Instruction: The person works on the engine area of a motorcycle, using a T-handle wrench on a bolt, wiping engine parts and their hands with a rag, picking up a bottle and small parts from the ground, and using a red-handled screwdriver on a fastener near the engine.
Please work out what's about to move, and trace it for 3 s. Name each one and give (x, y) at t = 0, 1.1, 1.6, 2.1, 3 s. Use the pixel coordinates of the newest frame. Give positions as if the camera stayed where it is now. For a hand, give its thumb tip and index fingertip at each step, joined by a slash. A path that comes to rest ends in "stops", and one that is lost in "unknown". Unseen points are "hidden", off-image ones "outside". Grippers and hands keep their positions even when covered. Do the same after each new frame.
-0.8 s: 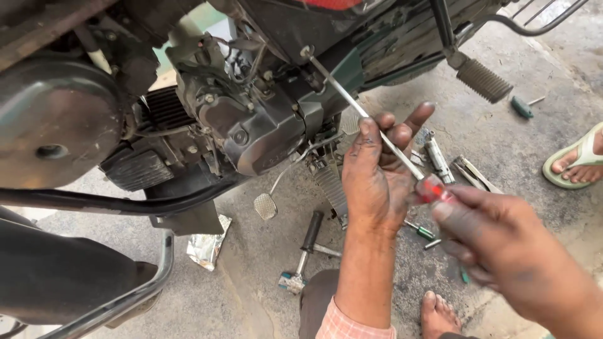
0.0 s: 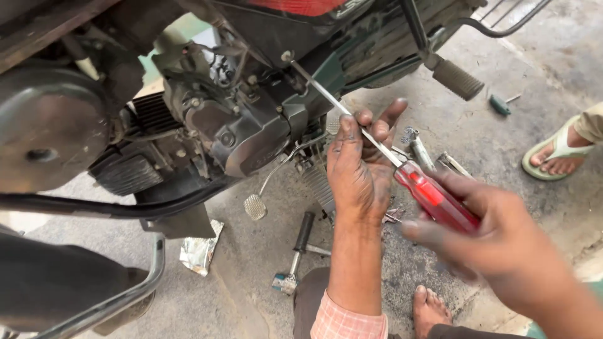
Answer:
red-handled screwdriver: (395, 161) (407, 151) (403, 158) (405, 162) (438, 163)
left hand: (348, 119)/(372, 119) (352, 114)/(372, 106) (360, 120)/(370, 117) (365, 125)/(376, 119) (263, 75)/(270, 50)
right hand: (427, 212)/(433, 171) (437, 199)/(442, 184) (446, 215)/(446, 197) (433, 211)/(440, 175) (477, 203)/(477, 182)

